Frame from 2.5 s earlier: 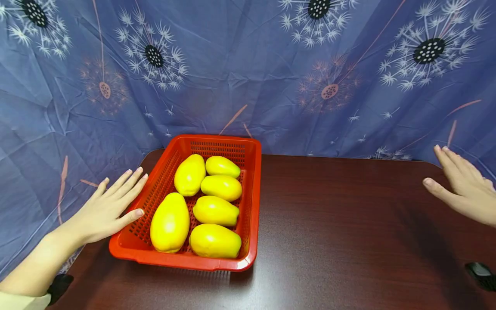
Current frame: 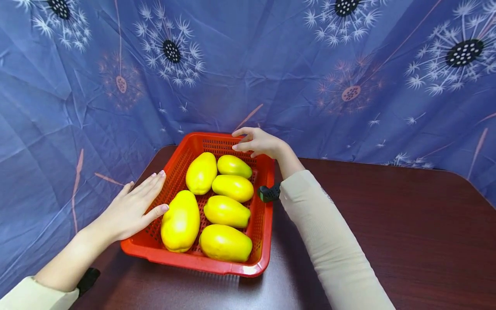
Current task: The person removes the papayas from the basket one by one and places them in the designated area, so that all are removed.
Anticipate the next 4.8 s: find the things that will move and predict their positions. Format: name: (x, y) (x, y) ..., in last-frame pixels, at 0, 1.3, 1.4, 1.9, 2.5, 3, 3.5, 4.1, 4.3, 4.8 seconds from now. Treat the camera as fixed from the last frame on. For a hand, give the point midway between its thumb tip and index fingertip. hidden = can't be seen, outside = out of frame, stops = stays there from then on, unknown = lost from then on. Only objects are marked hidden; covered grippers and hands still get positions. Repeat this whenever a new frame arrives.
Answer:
yellow papaya: (234, 167) (232, 167) (232, 167) (232, 167) (230, 158) (235, 146) (252, 138) (283, 143) (293, 151) (302, 165)
right hand: (237, 142) (229, 167) (229, 168) (230, 168) (228, 155) (232, 140) (252, 130) (287, 135) (297, 143) (308, 156)

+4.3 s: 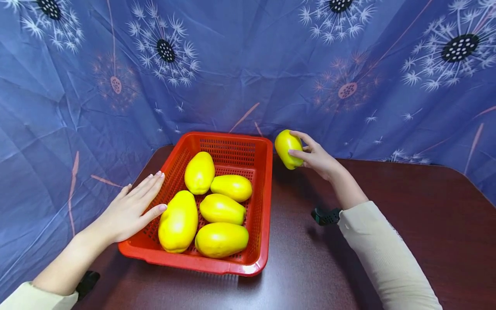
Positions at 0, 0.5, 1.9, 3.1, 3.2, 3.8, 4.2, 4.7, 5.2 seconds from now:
yellow papaya: (290, 149) (299, 162) (301, 163) (296, 163) stops
right hand: (295, 141) (305, 153) (307, 156) (306, 158) (306, 157) (310, 156) (314, 146) (293, 132) (258, 142)

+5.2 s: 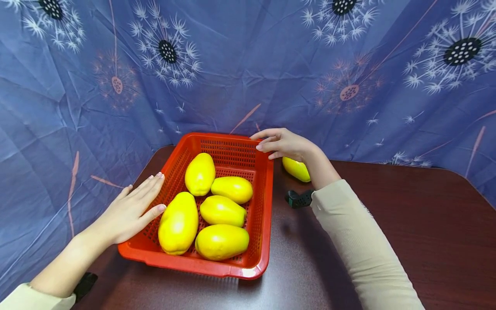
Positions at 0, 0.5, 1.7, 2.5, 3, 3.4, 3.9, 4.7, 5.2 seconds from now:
yellow papaya: (232, 189) (232, 189) (232, 189) (231, 190) (230, 186) (232, 171) (251, 154) (299, 155) (322, 155)
right hand: (259, 143) (239, 154) (229, 176) (224, 187) (225, 182) (229, 164) (252, 144) (305, 140) (326, 143)

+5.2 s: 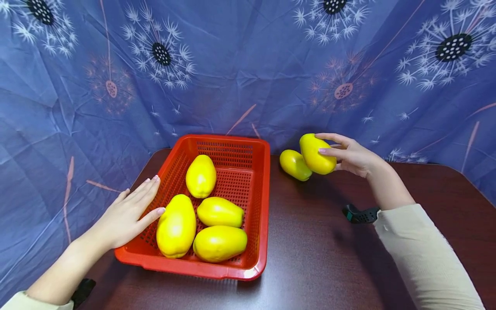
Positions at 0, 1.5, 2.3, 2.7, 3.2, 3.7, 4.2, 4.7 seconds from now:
yellow papaya: (318, 153) (324, 168) (321, 165) (320, 164) stops
right hand: (322, 141) (330, 156) (324, 153) (324, 152) (324, 154) (329, 144) (310, 131) (267, 129)

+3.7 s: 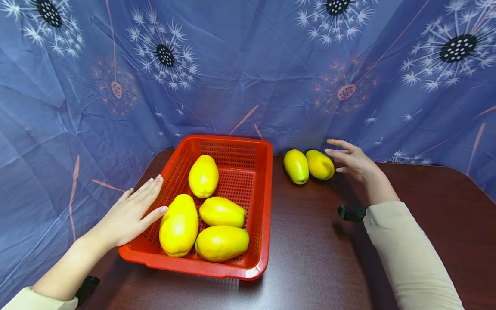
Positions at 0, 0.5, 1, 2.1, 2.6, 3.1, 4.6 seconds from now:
right hand: (332, 145) (312, 132) (269, 130) (224, 155) (215, 175) (216, 202) (214, 202)

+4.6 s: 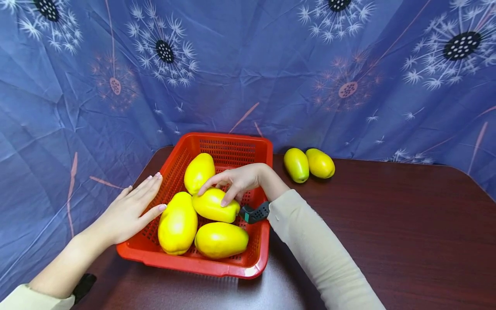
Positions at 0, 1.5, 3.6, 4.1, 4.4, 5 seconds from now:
yellow papaya: (216, 206) (243, 166) (340, 154) (353, 161) (355, 165) (354, 173)
right hand: (213, 200) (246, 157) (351, 144) (364, 151) (365, 155) (363, 165)

